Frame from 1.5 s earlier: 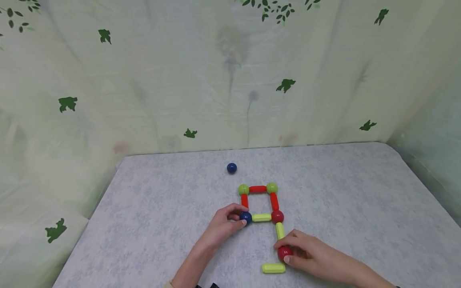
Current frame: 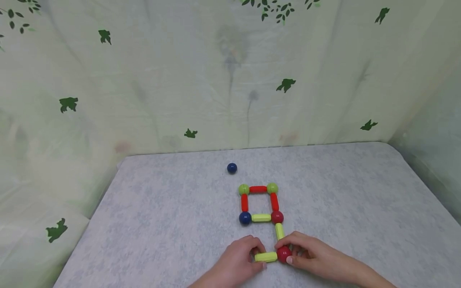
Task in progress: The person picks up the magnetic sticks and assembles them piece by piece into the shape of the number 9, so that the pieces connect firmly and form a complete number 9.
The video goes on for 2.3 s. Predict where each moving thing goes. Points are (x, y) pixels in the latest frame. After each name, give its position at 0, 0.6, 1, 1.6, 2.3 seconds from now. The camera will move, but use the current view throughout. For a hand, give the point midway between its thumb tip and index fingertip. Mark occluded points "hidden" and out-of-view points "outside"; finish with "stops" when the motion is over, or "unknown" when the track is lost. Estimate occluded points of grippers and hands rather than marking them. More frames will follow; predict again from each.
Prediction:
dark blue magnetic ball: (232, 168) (232, 168) (232, 168) (231, 171) (226, 183)
left hand: (260, 261) (245, 235) (221, 191) (225, 169) (220, 182)

